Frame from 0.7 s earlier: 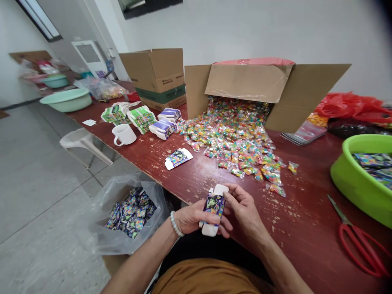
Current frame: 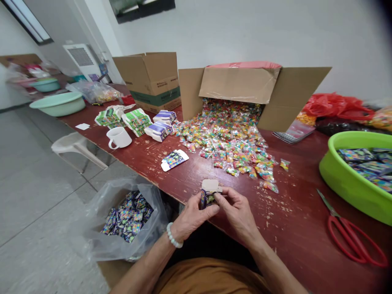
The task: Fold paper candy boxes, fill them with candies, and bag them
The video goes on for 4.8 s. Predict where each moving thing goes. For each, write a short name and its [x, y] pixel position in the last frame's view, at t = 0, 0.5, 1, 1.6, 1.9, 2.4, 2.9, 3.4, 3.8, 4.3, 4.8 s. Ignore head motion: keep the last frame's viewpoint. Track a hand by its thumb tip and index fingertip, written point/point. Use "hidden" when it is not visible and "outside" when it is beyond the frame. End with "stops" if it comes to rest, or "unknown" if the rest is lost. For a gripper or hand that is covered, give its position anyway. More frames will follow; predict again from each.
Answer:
colorful paper candy box: [209, 197] [209, 210] [207, 213] [208, 215] [207, 214] [208, 213] [203, 191] [194, 202] [211, 206] [209, 207] [209, 213]
small clear candy packet: [270, 186] [270, 186] [270, 186] [270, 186] [270, 186] [270, 186] [269, 180] [256, 182] [225, 193] hidden hidden
left hand: [219, 206]/[217, 195] [210, 199]/[209, 193] [208, 195]/[207, 190] [204, 188]/[218, 192] [204, 187]/[217, 188] [204, 188]/[217, 187] [209, 183]/[206, 176] [197, 199]/[195, 197] [217, 212]/[212, 201] [216, 200]/[218, 196] [211, 189]/[219, 195]
right hand: [215, 195]/[211, 192] [216, 193]/[215, 195] [216, 196]/[215, 197] [213, 198]/[211, 197] [214, 199]/[212, 203] [213, 194]/[213, 200] [262, 179]/[267, 175] [256, 182]/[263, 182] [227, 195]/[227, 190] [230, 190]/[227, 180] [216, 198]/[213, 198]

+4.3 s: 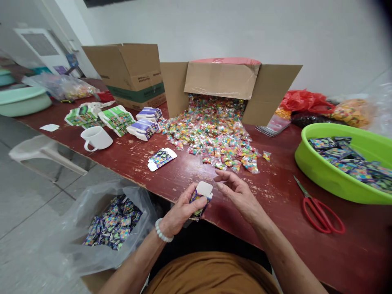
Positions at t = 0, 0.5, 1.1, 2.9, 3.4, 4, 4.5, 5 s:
colorful paper candy box: [162, 158] [162, 158] [162, 158] [163, 157] [191, 191] [189, 195] [199, 195] [197, 206]
left hand: [205, 196]/[207, 192] [199, 185]/[208, 191] [196, 186]/[206, 183] [166, 163]/[159, 160] [185, 187]/[184, 189] [203, 209]/[204, 206] [198, 195]/[189, 179] [196, 190]/[197, 192]
right hand: [218, 185]/[215, 175] [205, 193]/[203, 194] [199, 201]/[199, 196] [212, 195]/[210, 181] [199, 180]/[198, 175] [197, 195]/[192, 181] [204, 184]/[202, 177] [203, 186]/[204, 188]

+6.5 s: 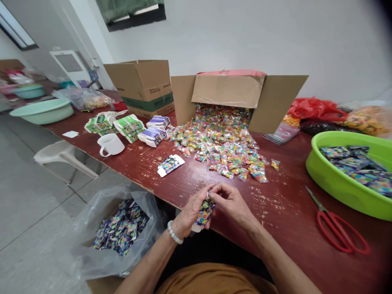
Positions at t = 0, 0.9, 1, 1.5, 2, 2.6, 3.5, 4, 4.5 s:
colorful paper candy box: [205, 212] [201, 195] [199, 195] [202, 195] [215, 219] [206, 211] [204, 216] [200, 214] [188, 214]
left hand: [207, 189]/[216, 188] [207, 186]/[203, 178] [204, 190]/[197, 178] [203, 192]/[195, 186] [223, 224]/[224, 204] [203, 191]/[216, 203] [200, 188]/[214, 193] [202, 190]/[213, 189] [190, 197]/[194, 193]
right hand: [209, 195]/[210, 198] [249, 175]/[251, 166] [255, 175]/[254, 169] [258, 172]/[256, 171] [220, 197]/[216, 189] [219, 186]/[218, 177] [210, 200]/[207, 202] [205, 204]/[204, 202] [189, 229]/[189, 195]

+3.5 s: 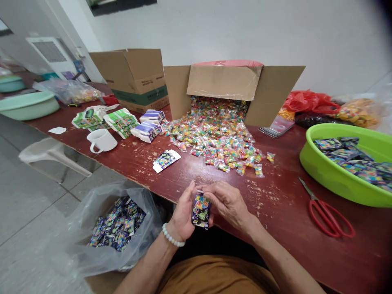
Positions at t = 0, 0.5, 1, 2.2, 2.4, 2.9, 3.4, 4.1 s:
colorful paper candy box: [201, 210] [197, 208] [185, 209] hidden hidden hidden hidden hidden
colorful paper candy box: [166, 160] [166, 160] [166, 160] [189, 182] [196, 190] [199, 198] [200, 193] [198, 197]
left hand: [196, 183]/[211, 186] [198, 184]/[209, 183] [187, 191]/[191, 188] [185, 181]/[179, 183] [195, 190]/[190, 194] [209, 209]/[213, 211] [215, 208]/[215, 196] [200, 211]/[210, 200]
right hand: [207, 194]/[203, 196] [202, 199]/[200, 196] [187, 223]/[185, 189] [206, 186]/[207, 176] [205, 181]/[204, 176] [208, 187]/[204, 181] [197, 200]/[197, 182] [204, 204]/[200, 198]

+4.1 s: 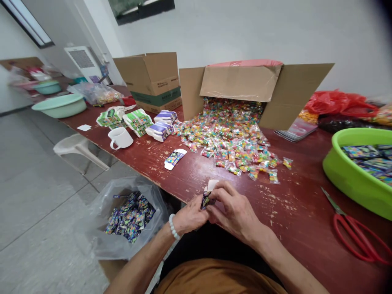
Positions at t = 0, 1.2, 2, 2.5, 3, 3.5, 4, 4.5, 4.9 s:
colorful paper candy box: [208, 198] [207, 198] [218, 206] [214, 210] [209, 213] [208, 211] [204, 186] [210, 187] [221, 205]
small clear candy packet: [254, 175] [254, 175] [254, 175] [254, 175] [254, 175] [254, 175] [254, 172] [241, 178] [228, 189]
left hand: [209, 212]/[220, 202] [222, 203]/[218, 207] [214, 195]/[213, 188] [213, 190]/[205, 183] [206, 183]/[219, 184] [209, 185]/[220, 184] [207, 180]/[199, 172] [209, 187]/[203, 178] [222, 211]/[223, 197]
right hand: [214, 205]/[210, 199] [215, 198]/[213, 185] [221, 187]/[218, 188] [218, 189]/[217, 191] [214, 194]/[214, 196] [213, 197]/[212, 200] [252, 174]/[251, 170] [249, 174]/[247, 176] [234, 182]/[233, 183]

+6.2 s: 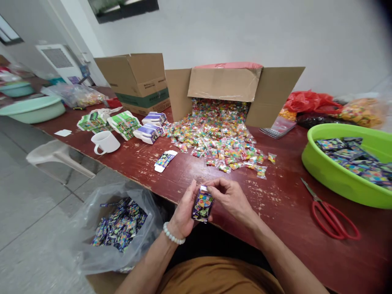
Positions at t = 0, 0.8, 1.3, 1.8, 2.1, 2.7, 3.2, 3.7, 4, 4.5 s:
colorful paper candy box: [202, 205] [183, 209] hidden hidden hidden hidden hidden hidden hidden hidden
colorful paper candy box: [165, 160] [165, 160] [164, 162] [168, 158] [201, 187] [200, 200] [205, 193] [206, 201] [205, 209] [199, 213]
left hand: [197, 181]/[212, 183] [172, 189]/[183, 188] [167, 168]/[161, 160] [173, 170]/[162, 158] [202, 205]/[195, 181] [215, 222]/[214, 218] [215, 206]/[211, 188] [205, 198]/[202, 186] [205, 194]/[206, 195] [201, 186]/[207, 184]
right hand: [208, 188]/[204, 190] [191, 227]/[191, 189] [205, 201]/[204, 191] [205, 199]/[204, 189] [212, 180]/[211, 175] [208, 196]/[209, 175] [208, 192]/[204, 190] [211, 190]/[210, 186] [210, 190]/[209, 186] [208, 192]/[207, 196]

